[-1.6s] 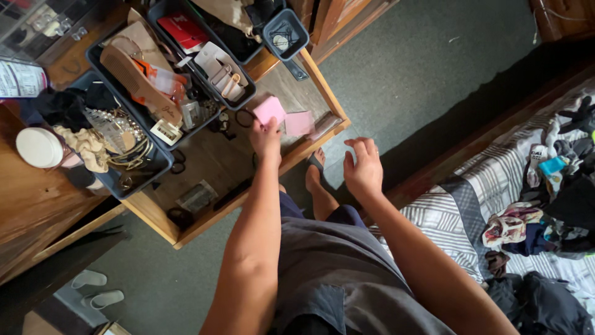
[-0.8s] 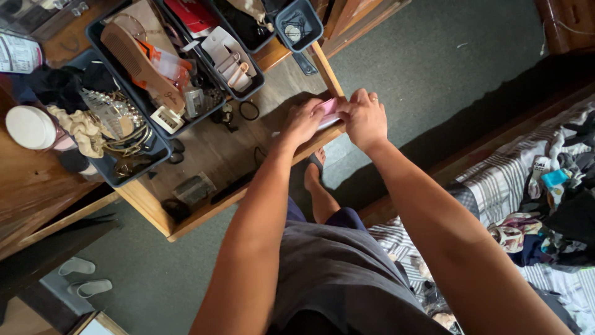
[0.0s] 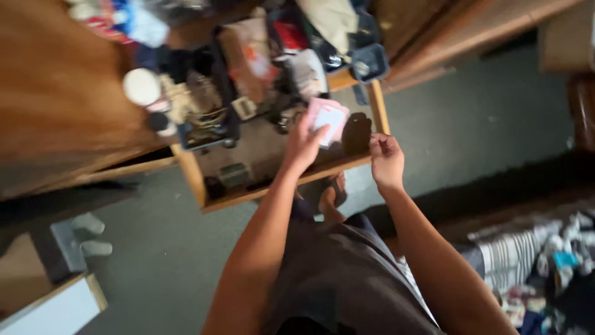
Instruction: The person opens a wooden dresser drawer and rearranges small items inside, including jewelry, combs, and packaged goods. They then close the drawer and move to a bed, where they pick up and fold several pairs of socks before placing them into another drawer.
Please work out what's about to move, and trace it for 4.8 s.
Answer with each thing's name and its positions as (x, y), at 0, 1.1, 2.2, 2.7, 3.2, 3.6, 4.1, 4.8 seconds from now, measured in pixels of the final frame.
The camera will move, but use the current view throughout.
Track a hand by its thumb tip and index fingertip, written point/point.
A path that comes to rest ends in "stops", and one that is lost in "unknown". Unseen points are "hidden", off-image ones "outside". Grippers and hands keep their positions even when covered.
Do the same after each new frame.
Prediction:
bunch of pink note pads and packets: (327, 120) (377, 19) (367, 32) stops
long gray organizer tray: hidden hidden hidden hidden hidden (330, 111) (345, 132) outside
left hand: (327, 128)/(319, 113) (371, 2)/(375, 4) (232, 168)/(223, 152) (233, 154)/(220, 134) (252, 155)/(243, 137) (296, 129)/(289, 116) (304, 144)/(297, 136) (265, 2)/(263, 2)
right hand: (372, 139)/(371, 136) (381, 143)/(379, 140) (321, 106)/(335, 86) (330, 89)/(347, 73) (332, 78)/(345, 68) (335, 105)/(363, 94) (352, 142)/(371, 128) (354, 84)/(363, 71)

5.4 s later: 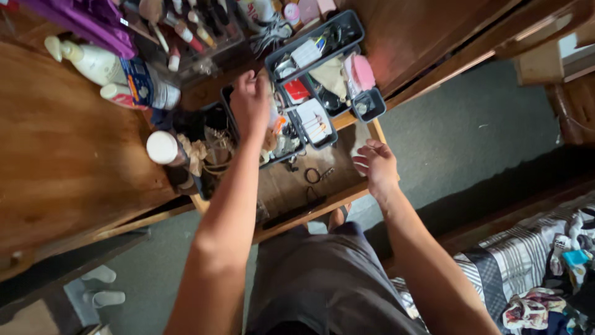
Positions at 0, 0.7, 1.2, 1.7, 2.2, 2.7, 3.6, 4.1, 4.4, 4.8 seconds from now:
wooden drawer: (296, 182) (296, 182) (296, 182) (296, 182) (296, 182) (296, 182) (299, 184) (299, 187) (296, 186) (301, 196)
left hand: (263, 75)/(253, 71) (243, 186)/(224, 177) (235, 171)/(218, 161) (235, 171)/(220, 160) (240, 161)/(225, 151) (239, 153)/(224, 145) (223, 235)/(219, 236) (232, 240)/(228, 239) (232, 240)/(228, 243) (231, 249)/(224, 247)
right hand: (367, 148)/(367, 142) (318, 135)/(326, 114) (303, 148)/(304, 140) (312, 142)/(309, 131) (282, 137)/(281, 124) (289, 120)/(289, 105) (382, 157)/(391, 159) (382, 167)/(388, 163) (382, 169)/(389, 167) (392, 183)/(402, 185)

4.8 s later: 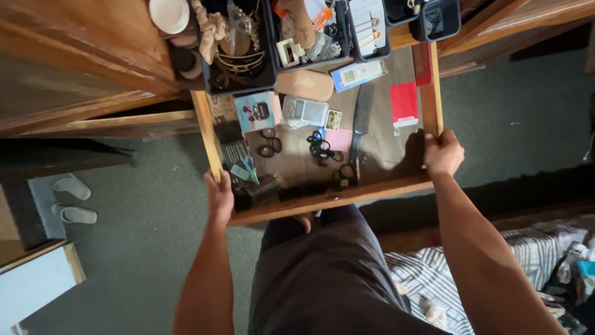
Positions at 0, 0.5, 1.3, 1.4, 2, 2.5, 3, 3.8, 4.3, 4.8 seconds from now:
wooden drawer: (320, 128) (331, 159) (329, 143) (328, 139) (332, 140) (336, 140) (329, 139) (323, 130) (322, 119) (324, 123)
tan glasses case: (304, 85) (304, 85) (304, 85) (304, 85) (304, 85) (304, 85) (304, 85) (304, 85) (304, 85) (317, 86)
left hand: (225, 173)/(217, 169) (224, 204)/(218, 199) (225, 185)/(216, 178) (225, 185)/(216, 178) (230, 185)/(221, 178) (231, 183)/(222, 176) (227, 179)/(218, 173) (221, 166)/(215, 162) (227, 160)/(219, 157) (225, 167)/(198, 157)
right hand: (429, 136)/(439, 141) (444, 173)/(454, 182) (441, 154)/(450, 162) (441, 152)/(450, 159) (443, 149)/(452, 155) (443, 148)/(452, 154) (439, 145)/(446, 148) (432, 131)/(441, 132) (364, 104)/(365, 102) (320, 98)/(329, 72)

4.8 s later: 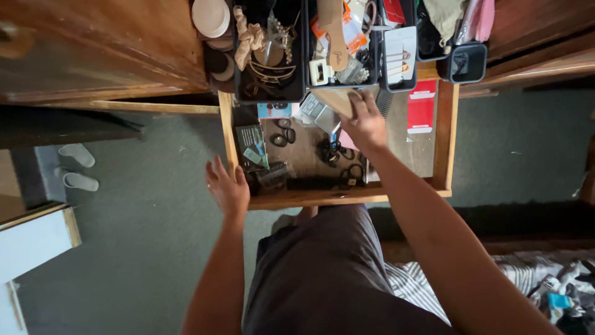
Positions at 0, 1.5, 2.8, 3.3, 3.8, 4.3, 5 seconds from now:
tan glasses case: (337, 100) (337, 134) (339, 93) hidden hidden hidden hidden
green pack of small tools: (252, 146) (252, 146) (252, 146) (249, 142) (249, 136) (241, 126) (246, 127)
left hand: (239, 167)/(215, 155) (309, 152)/(322, 126) (293, 176)/(287, 163) (267, 161)/(256, 151) (267, 145)/(234, 121) (255, 135)/(228, 123) (292, 159)/(290, 150)
right hand: (339, 116)/(353, 94) (351, 172)/(361, 144) (356, 92)/(364, 85) (350, 90)/(354, 81) (340, 140)/(342, 132) (332, 145)/(331, 138) (324, 132)/(329, 112)

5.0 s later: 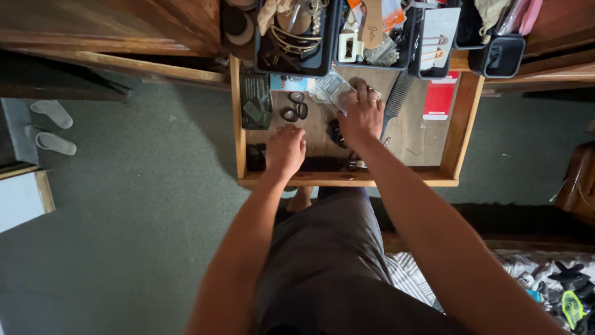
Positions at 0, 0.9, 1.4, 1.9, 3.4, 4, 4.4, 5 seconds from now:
silver pocket scale: (337, 90) (345, 75) stops
blue and pink earbuds box: (292, 83) (292, 83) (292, 83) (289, 81) (352, 106) (353, 104) (359, 98) (379, 93)
left hand: (303, 140)/(302, 132) (292, 103)/(297, 77) (298, 103)/(290, 91) (282, 72)/(284, 80) (329, 87)/(339, 94) (327, 83)/(338, 90) (326, 75)/(333, 79) (355, 108)/(340, 87)
right hand: (340, 116)/(349, 95) (334, 123)/(336, 114) (380, 148)/(382, 138) (374, 155)/(377, 145) (382, 101)/(382, 103) (382, 103)/(388, 96) (392, 101)/(401, 94) (411, 95)/(390, 81)

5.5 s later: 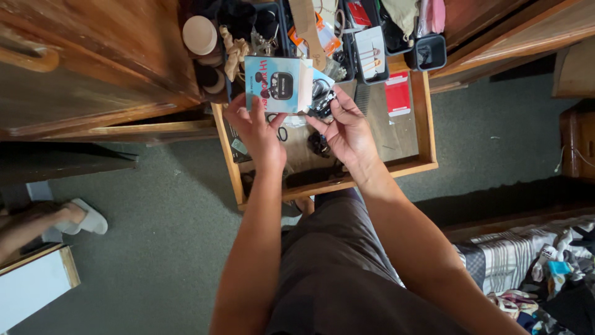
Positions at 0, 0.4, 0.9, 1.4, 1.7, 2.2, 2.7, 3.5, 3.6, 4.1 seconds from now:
blue and pink earbuds box: (277, 85) (266, 85) (261, 88) (248, 92) (233, 105) (287, 77) (289, 79) (292, 84) (279, 82) (289, 80)
black earbuds case with cable and blue leaflet: (323, 96) (318, 92) (315, 85) (340, 74) (383, 59) (352, 63) (346, 72) (343, 78) (358, 64) (335, 69)
left hand: (256, 98)/(245, 97) (248, 101)/(243, 100) (250, 108)/(250, 98) (245, 114)/(245, 108) (230, 125)/(233, 117) (273, 92)/(282, 79) (276, 93)/(285, 79) (269, 99)/(266, 93) (262, 102)/(259, 95) (272, 96)/(268, 93)
right hand: (336, 102)/(330, 85) (335, 99)/(330, 81) (336, 98)/(333, 76) (359, 90)/(361, 69) (394, 78)/(400, 55) (369, 87)/(375, 60) (367, 92)/(359, 68) (354, 88)/(361, 71) (371, 80)/(376, 64) (341, 74)/(344, 52)

